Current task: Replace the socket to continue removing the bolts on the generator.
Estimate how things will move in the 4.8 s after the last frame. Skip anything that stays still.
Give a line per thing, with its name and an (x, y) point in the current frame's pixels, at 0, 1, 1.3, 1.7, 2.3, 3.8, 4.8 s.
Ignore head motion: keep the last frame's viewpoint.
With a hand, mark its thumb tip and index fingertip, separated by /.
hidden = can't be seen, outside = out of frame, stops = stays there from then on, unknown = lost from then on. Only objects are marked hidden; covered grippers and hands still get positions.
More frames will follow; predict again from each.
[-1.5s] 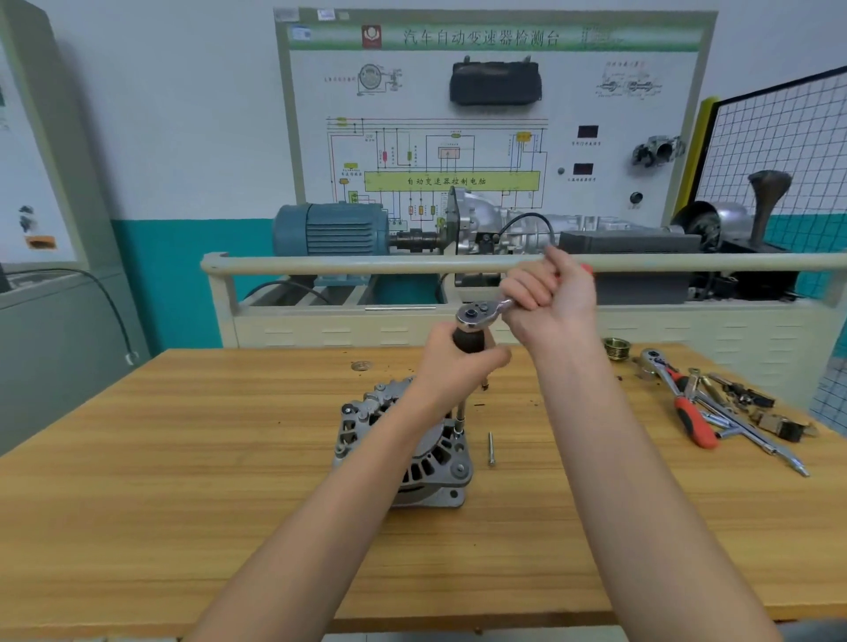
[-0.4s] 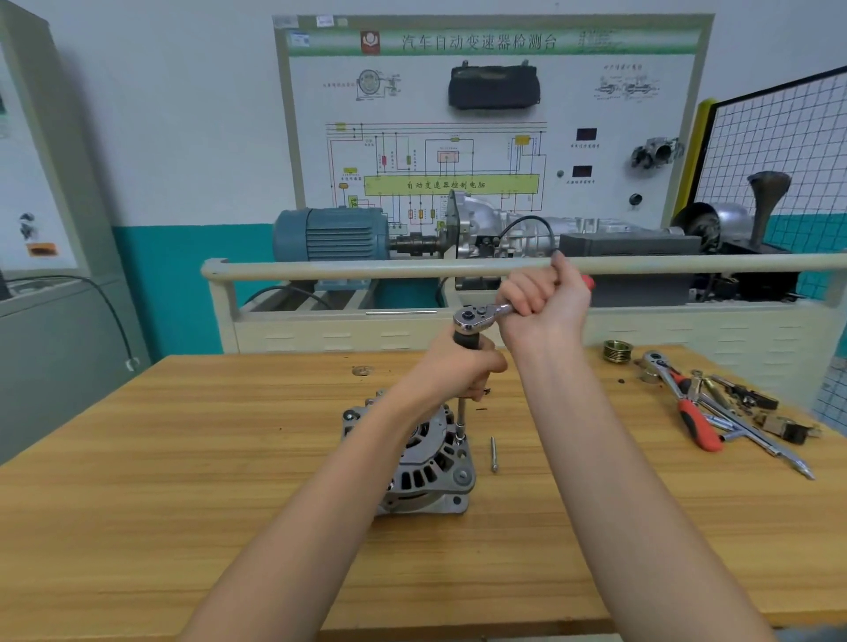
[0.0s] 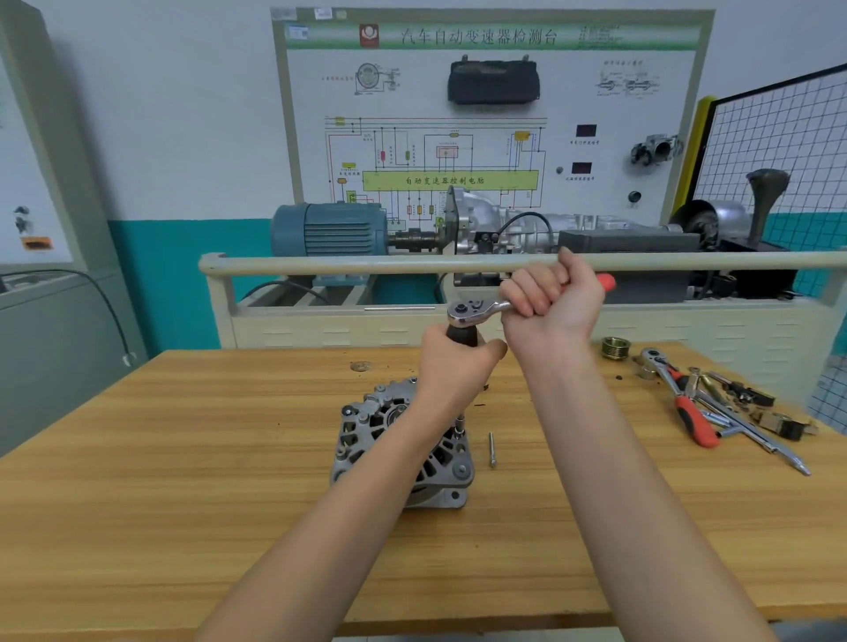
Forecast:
red-handled ratchet wrench with socket extension: (467, 314) (488, 319) (470, 314) (469, 311) (469, 316) (480, 327) (484, 324)
left hand: (493, 347)/(483, 355) (522, 364)/(503, 372) (498, 347)/(484, 352) (495, 331)/(481, 346) (494, 339)/(478, 352) (506, 375)/(492, 368) (502, 369)/(491, 376)
right hand: (547, 252)/(563, 283) (478, 236)/(510, 256) (517, 242)/(533, 262) (563, 265)/(566, 301) (551, 275)/(552, 301) (496, 247)/(513, 268) (524, 313)/(481, 320)

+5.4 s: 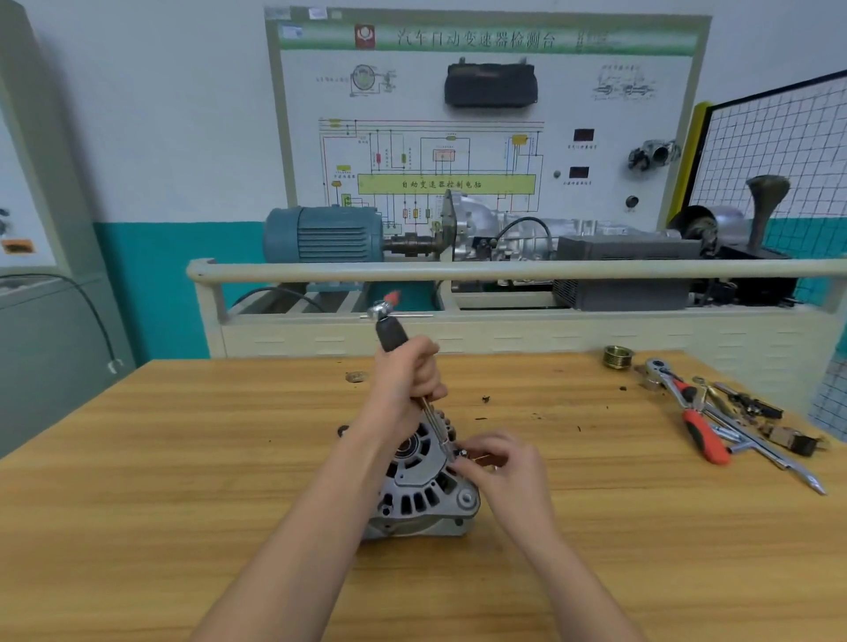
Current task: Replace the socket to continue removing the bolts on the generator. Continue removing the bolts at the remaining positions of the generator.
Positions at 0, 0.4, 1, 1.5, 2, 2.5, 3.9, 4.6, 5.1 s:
red-handled ratchet wrench with socket extension: (384, 318) (344, 358) (340, 360) (335, 365) (334, 367) (332, 370) (265, 361) (251, 361) (266, 342)
silver generator (alternator): (413, 474) (413, 474) (413, 474) (413, 474) (413, 474) (413, 474) (398, 469) (389, 480) (392, 486)
long silver bolt: (462, 454) (449, 451) (452, 449) (453, 460) (451, 445) (509, 460) (484, 474) stops
left hand: (439, 347)/(411, 364) (398, 366)/(369, 389) (398, 364)/(369, 389) (395, 369)/(367, 392) (395, 369)/(365, 393) (388, 369)/(363, 394) (334, 380)/(302, 401) (326, 380)/(303, 407) (344, 365)/(315, 396)
right hand: (446, 462)/(450, 443) (455, 457)/(451, 451) (445, 467)/(451, 444) (450, 469)/(451, 439) (471, 420)/(467, 413) (520, 457)/(524, 452) (413, 423)/(401, 381) (411, 430)/(417, 391) (397, 431)/(389, 400)

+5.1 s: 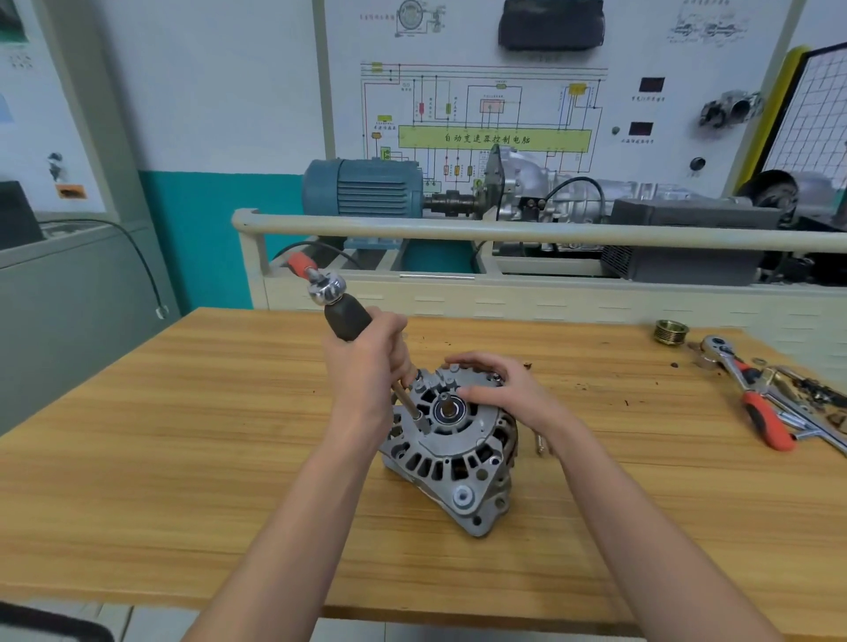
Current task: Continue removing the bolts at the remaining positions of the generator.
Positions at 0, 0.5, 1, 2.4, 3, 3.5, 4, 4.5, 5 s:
red-handled ratchet wrench with socket extension: (330, 290) (347, 300) (355, 289) (336, 264) (295, 277) (292, 283) (307, 290) (296, 281) (360, 277)
silver generator (alternator): (449, 443) (448, 434) (457, 438) (442, 439) (424, 442) (428, 462) (428, 461) (462, 464) (456, 461)
left hand: (406, 319)/(379, 348) (424, 330)/(400, 354) (430, 319)/(407, 347) (412, 294)/(395, 319) (373, 304)/(352, 327) (365, 309)/(345, 332) (376, 314)/(360, 336) (370, 309)/(352, 332) (410, 318)/(391, 343)
right hand: (450, 390)/(440, 359) (450, 372)/(473, 352) (434, 370)/(421, 383) (435, 388)/(419, 385) (385, 383)/(411, 387) (414, 422)/(399, 379) (398, 415)/(418, 368) (433, 437)/(417, 390) (430, 433)/(419, 388)

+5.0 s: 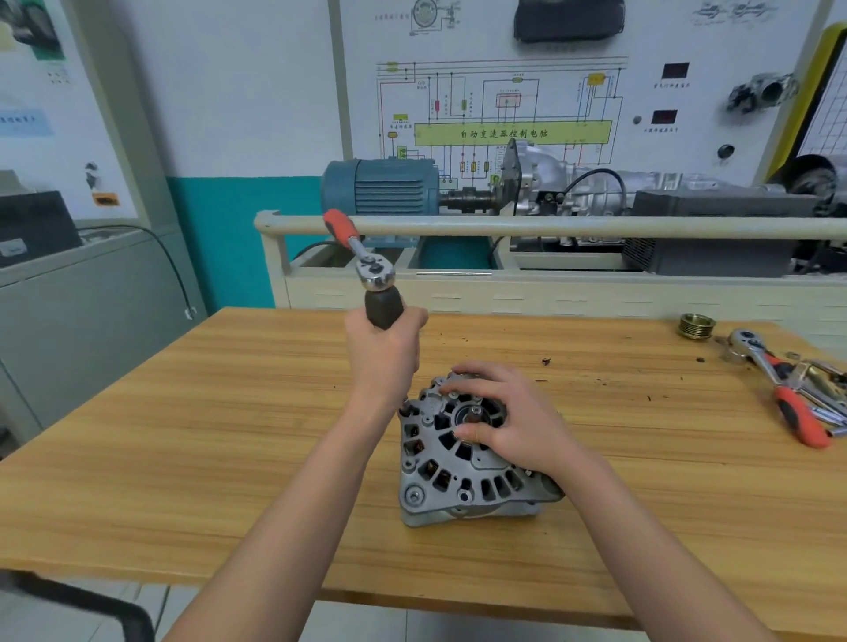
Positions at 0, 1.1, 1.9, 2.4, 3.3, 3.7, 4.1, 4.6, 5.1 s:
red-handled ratchet wrench with socket extension: (376, 273) (337, 274) (381, 261) (391, 270) (399, 273) (399, 272) (389, 279) (402, 280) (394, 286)
silver generator (alternator): (472, 453) (453, 449) (456, 432) stops
left hand: (426, 312)/(407, 337) (400, 311)/(369, 331) (416, 300)/(398, 310) (428, 301)/(426, 302) (434, 299)/(423, 309) (440, 309)/(414, 329) (421, 301)/(410, 318) (443, 314)/(417, 332) (433, 316)/(412, 329)
right hand: (447, 426)/(436, 382) (433, 417)/(435, 371) (416, 377)/(434, 297) (459, 273)/(453, 325) (465, 284)/(466, 334) (470, 210)/(496, 237) (447, 292)/(442, 340) (470, 213)/(495, 241) (489, 243)/(504, 288)

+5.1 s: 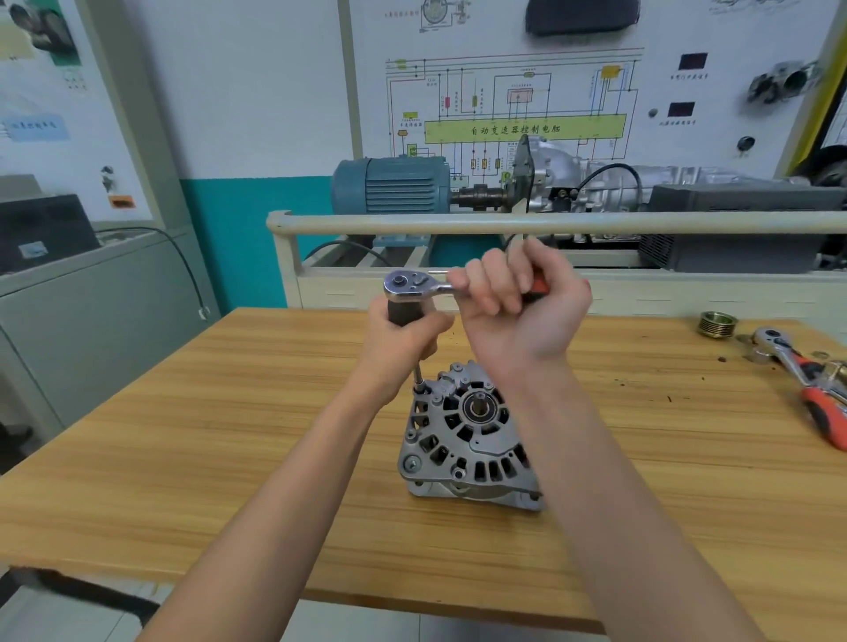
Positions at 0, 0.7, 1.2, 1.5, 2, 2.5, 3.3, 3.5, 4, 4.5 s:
left hand: (450, 317)/(429, 330) (449, 303)/(434, 316) (452, 306)/(438, 318) (438, 305)/(430, 316) (447, 301)/(429, 315) (463, 323)/(424, 336) (464, 324)/(426, 345) (450, 306)/(430, 320) (452, 317)/(428, 333) (438, 297)/(434, 298)
right hand: (509, 241)/(526, 287) (499, 274)/(508, 330) (516, 236)/(534, 276) (481, 288)/(474, 341) (509, 238)/(521, 284) (491, 210)/(520, 245) (493, 217)/(521, 254) (512, 231)/(529, 272) (496, 217)/(522, 253) (489, 266)/(484, 319)

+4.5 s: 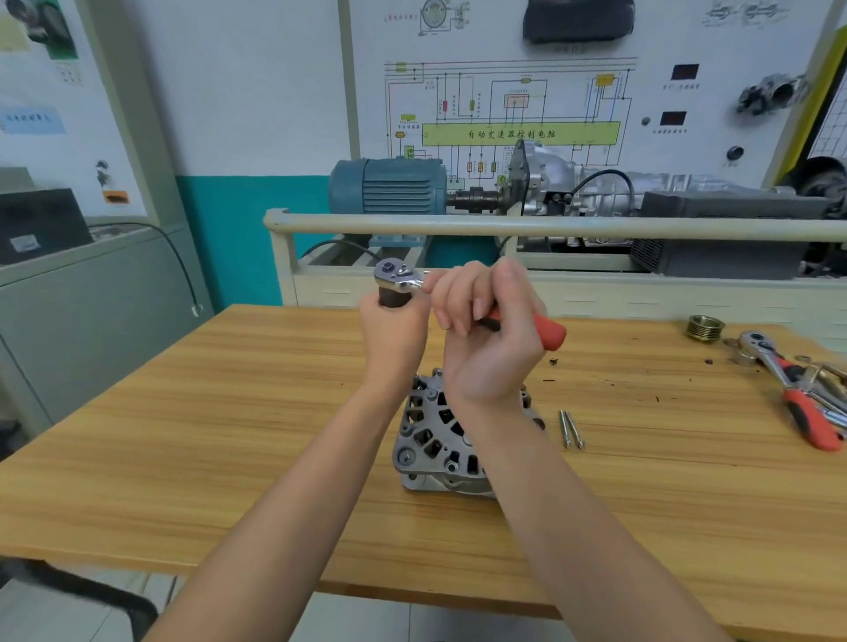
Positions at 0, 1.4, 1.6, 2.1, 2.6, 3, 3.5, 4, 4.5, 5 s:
red-handled ratchet wrench with socket extension: (397, 277) (385, 281) (388, 278) (395, 278) (415, 276) (396, 273) (402, 270) (412, 276) (391, 273) (401, 275)
left hand: (434, 294)/(431, 295) (423, 298)/(416, 298) (437, 310)/(414, 323) (429, 299)/(424, 308) (458, 313)/(426, 326) (432, 293)/(426, 302) (440, 300)/(426, 309) (456, 318)/(423, 333) (433, 302)/(420, 310) (434, 298)/(424, 308)
right hand: (484, 263)/(479, 313) (466, 266)/(472, 305) (481, 226)/(495, 274) (491, 256)/(491, 304) (482, 208)/(509, 237) (474, 265)/(476, 301) (496, 232)/(503, 280) (483, 207)/(509, 240) (477, 248)/(484, 296) (498, 240)/(503, 291)

